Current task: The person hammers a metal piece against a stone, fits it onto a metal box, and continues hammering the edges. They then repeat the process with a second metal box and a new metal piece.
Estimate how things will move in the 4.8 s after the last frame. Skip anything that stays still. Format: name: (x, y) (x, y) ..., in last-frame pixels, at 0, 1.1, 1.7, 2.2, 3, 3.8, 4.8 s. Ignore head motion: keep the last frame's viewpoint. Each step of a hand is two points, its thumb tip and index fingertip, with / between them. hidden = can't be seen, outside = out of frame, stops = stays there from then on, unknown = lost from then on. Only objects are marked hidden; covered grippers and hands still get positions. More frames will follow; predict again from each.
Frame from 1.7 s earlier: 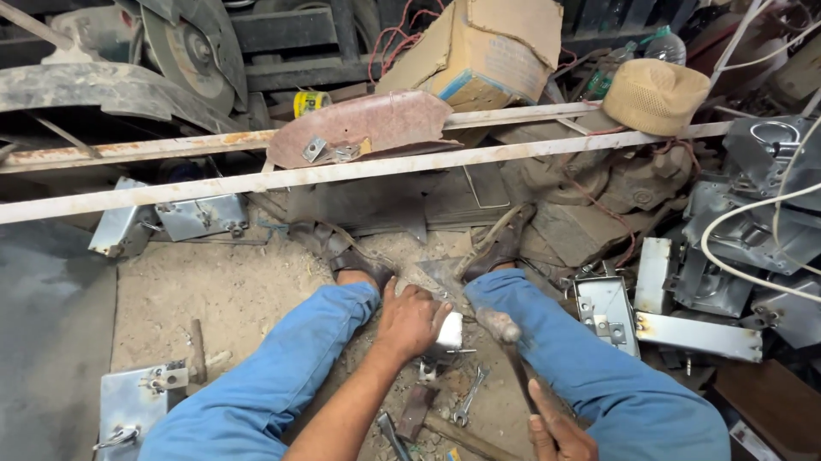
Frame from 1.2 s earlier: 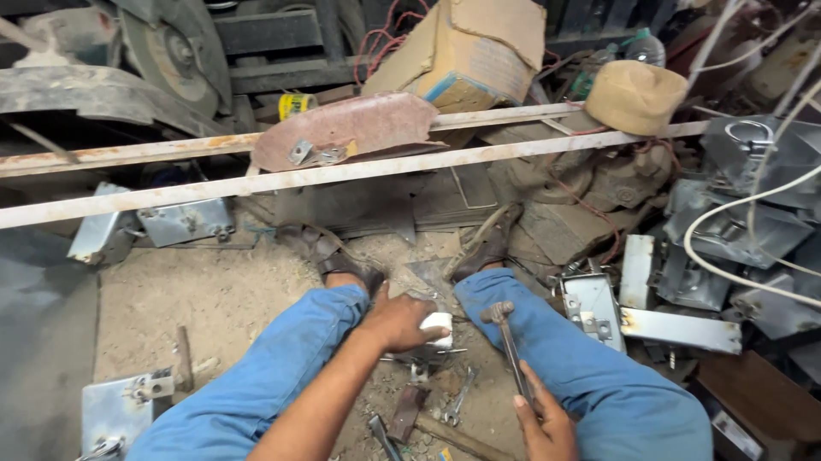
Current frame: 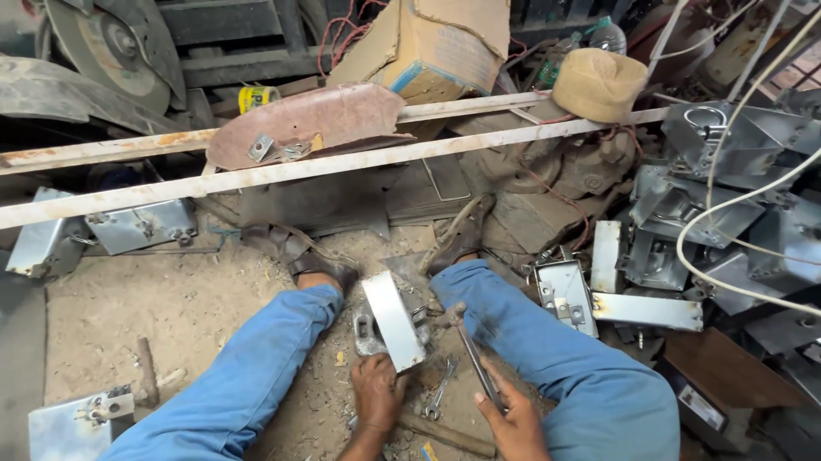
ball-peen hammer: (472, 353) (455, 358) (436, 340) (416, 162) (433, 330) (424, 358) (431, 360)
shiny sheet-metal box: (391, 321) (372, 308) (375, 308) (374, 306) (375, 306) (370, 307) (369, 307)
left hand: (407, 378)/(403, 364) (399, 351)/(390, 348) (399, 351)/(393, 347) (398, 351)/(392, 349) stops
right hand: (477, 398)/(484, 361) (471, 387)/(468, 401) (453, 364)/(459, 384) (425, 199)/(418, 187) (448, 365)/(446, 362) (445, 386)/(454, 394) (449, 388)/(452, 385)

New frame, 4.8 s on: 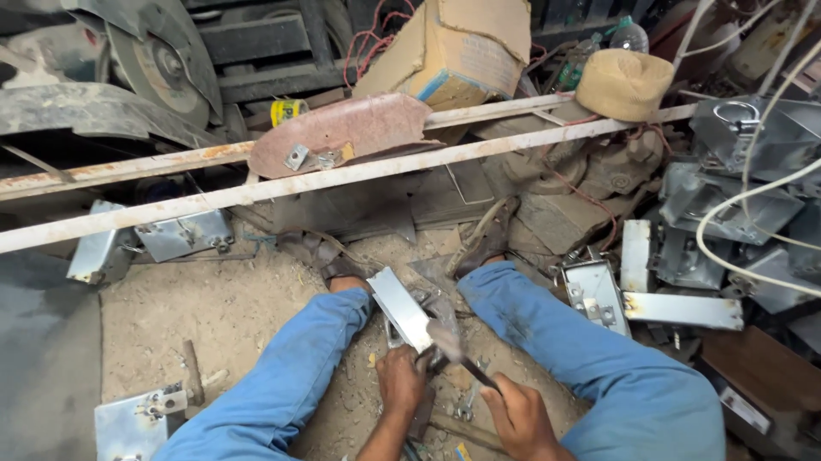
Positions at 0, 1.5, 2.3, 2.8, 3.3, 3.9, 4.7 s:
ball-peen hammer: (467, 362) (479, 362) (479, 368) (470, 380) (460, 360) (491, 324) (493, 317)
shiny sheet-metal box: (402, 311) (405, 309) (404, 310) (407, 310) (403, 307) (410, 301) (428, 322)
left hand: (429, 357)/(421, 356) (426, 360)/(420, 356) (426, 360)/(419, 357) (423, 360)/(418, 357) (420, 361)/(415, 356) (408, 340)/(405, 333) (399, 342)/(413, 336)
right hand: (486, 390)/(488, 387) (496, 392)/(492, 383) (495, 398)/(491, 398) (491, 397)/(490, 393) (481, 388)/(487, 388) (507, 355)/(510, 377) (508, 346)/(509, 368)

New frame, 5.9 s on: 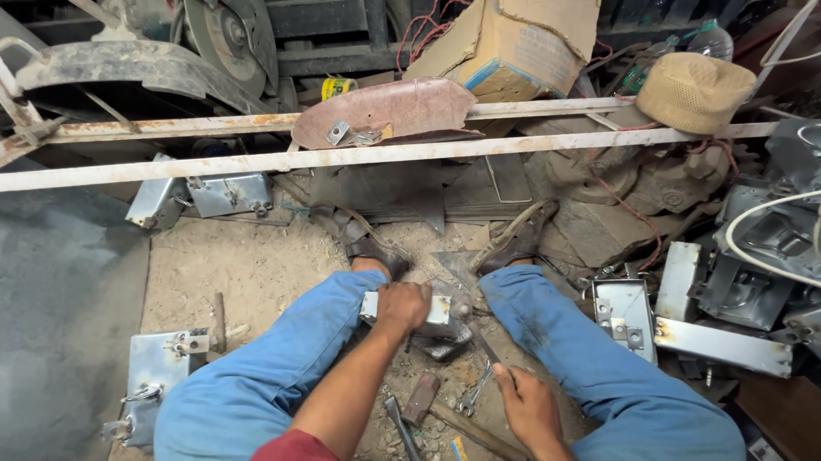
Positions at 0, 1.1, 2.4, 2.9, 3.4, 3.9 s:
ball-peen hammer: (482, 343) (504, 327) (499, 345) (485, 334) (504, 335) (490, 342)
shiny sheet-metal box: (407, 311) (410, 309) (428, 290) (424, 285) (422, 290) (422, 294)
left hand: (430, 283)/(415, 297) (436, 283)/(424, 295) (460, 279)/(442, 289) stops
right hand: (496, 367)/(508, 390) (518, 354)/(520, 370) (512, 371)/(514, 368) (498, 360)/(507, 372) (511, 363)/(513, 363) (499, 365)/(501, 367)

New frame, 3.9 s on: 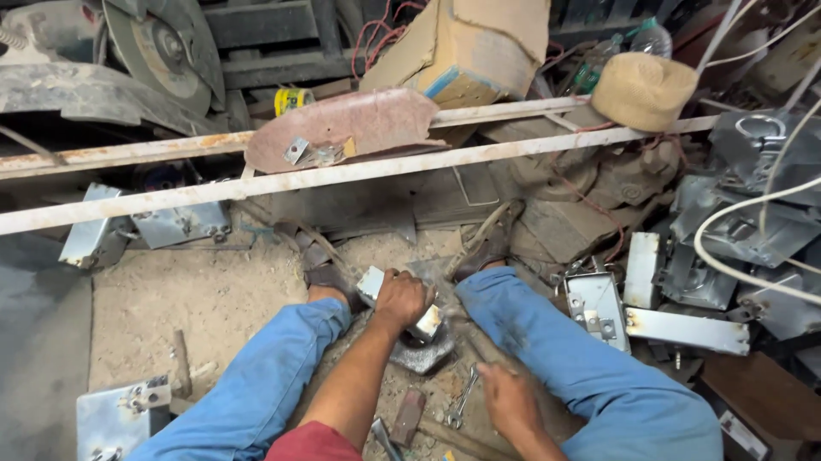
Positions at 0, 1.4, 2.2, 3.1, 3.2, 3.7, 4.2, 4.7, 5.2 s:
ball-peen hammer: (472, 347) (461, 351) (497, 346) (488, 328) (484, 344) (471, 356) (455, 363) (444, 375) (445, 367)
shiny sheet-metal box: (400, 305) (422, 316) (398, 326) stops
left hand: (434, 285)/(417, 292) (384, 308)/(396, 318) (417, 359)/(414, 353) (413, 358)/(409, 348) (413, 358)/(410, 346) (412, 363)/(406, 351) (413, 361)/(412, 351) (412, 359)/(406, 348) (412, 357)/(406, 348)
right hand: (483, 369)/(485, 371) (480, 380)/(486, 400) (515, 386)/(510, 388) (512, 374)/(514, 390) (498, 380)/(501, 373) (480, 388)/(490, 399) (479, 394)/(482, 389) (469, 405)/(477, 411) (475, 402)/(482, 408)

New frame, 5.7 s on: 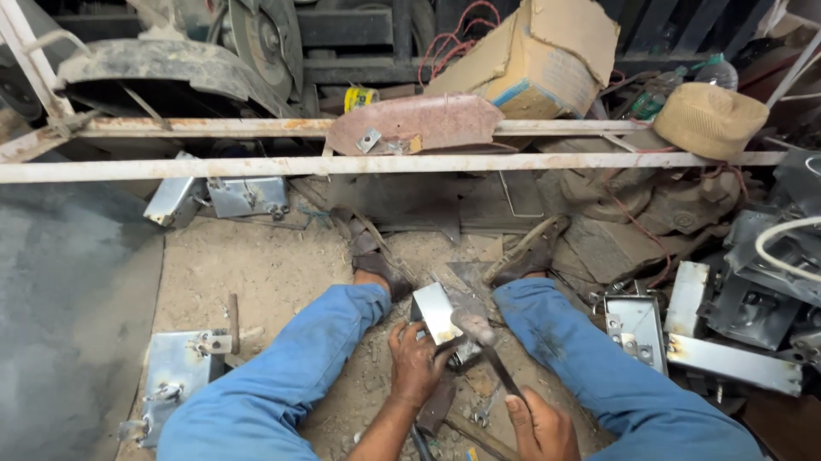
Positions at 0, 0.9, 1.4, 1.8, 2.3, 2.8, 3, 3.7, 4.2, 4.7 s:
ball-peen hammer: (493, 359) (498, 365) (526, 347) (527, 342) (531, 334) (510, 346) (537, 353) (525, 349) (536, 357) (489, 367)
shiny sheet-metal box: (436, 315) (434, 316) (432, 316) (437, 319) (450, 326) stops
left hand: (450, 350)/(445, 342) (450, 361)/(440, 343) (433, 333)/(412, 317) (426, 309)/(432, 306) (463, 303)/(460, 298) stops
right hand: (516, 399)/(515, 403) (516, 399)/(521, 399) (538, 387)/(530, 391) (538, 380)/(532, 404) (541, 376)/(534, 389) (526, 382)/(522, 392) (545, 386)/(539, 375) (541, 390)/(535, 402) (544, 397)/(538, 393) (507, 400)/(512, 406)

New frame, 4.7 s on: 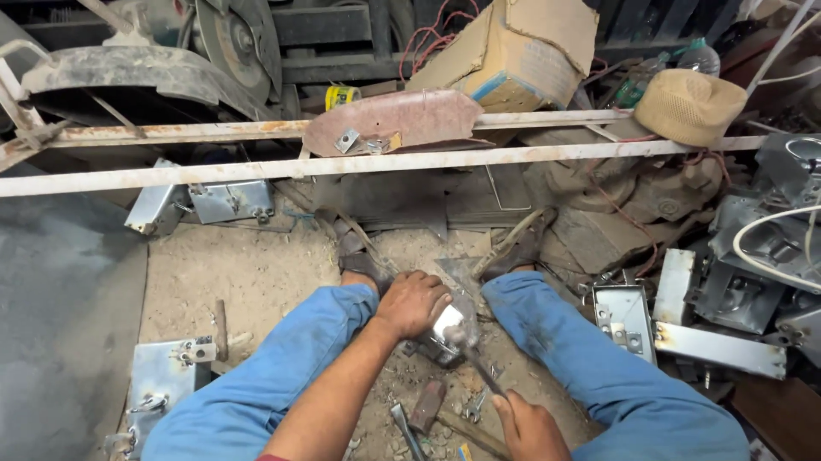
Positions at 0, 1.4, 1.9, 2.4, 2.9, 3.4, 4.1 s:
ball-peen hammer: (478, 365) (521, 339) (528, 330) (519, 331) (493, 353) (480, 361) (474, 361)
shiny sheet-metal box: (441, 327) (434, 334) (416, 326) (428, 295) stops
left hand: (449, 298)/(445, 294) (458, 318)/(455, 299) (434, 306)/(422, 302) (434, 332)/(438, 329) (437, 315)/(431, 317) stops
right hand: (497, 398)/(503, 403) (534, 377)/(531, 400) (538, 368)/(532, 396) (532, 369)/(526, 393) (507, 381)/(513, 403) (497, 392)/(504, 397) (489, 389)/(502, 405)

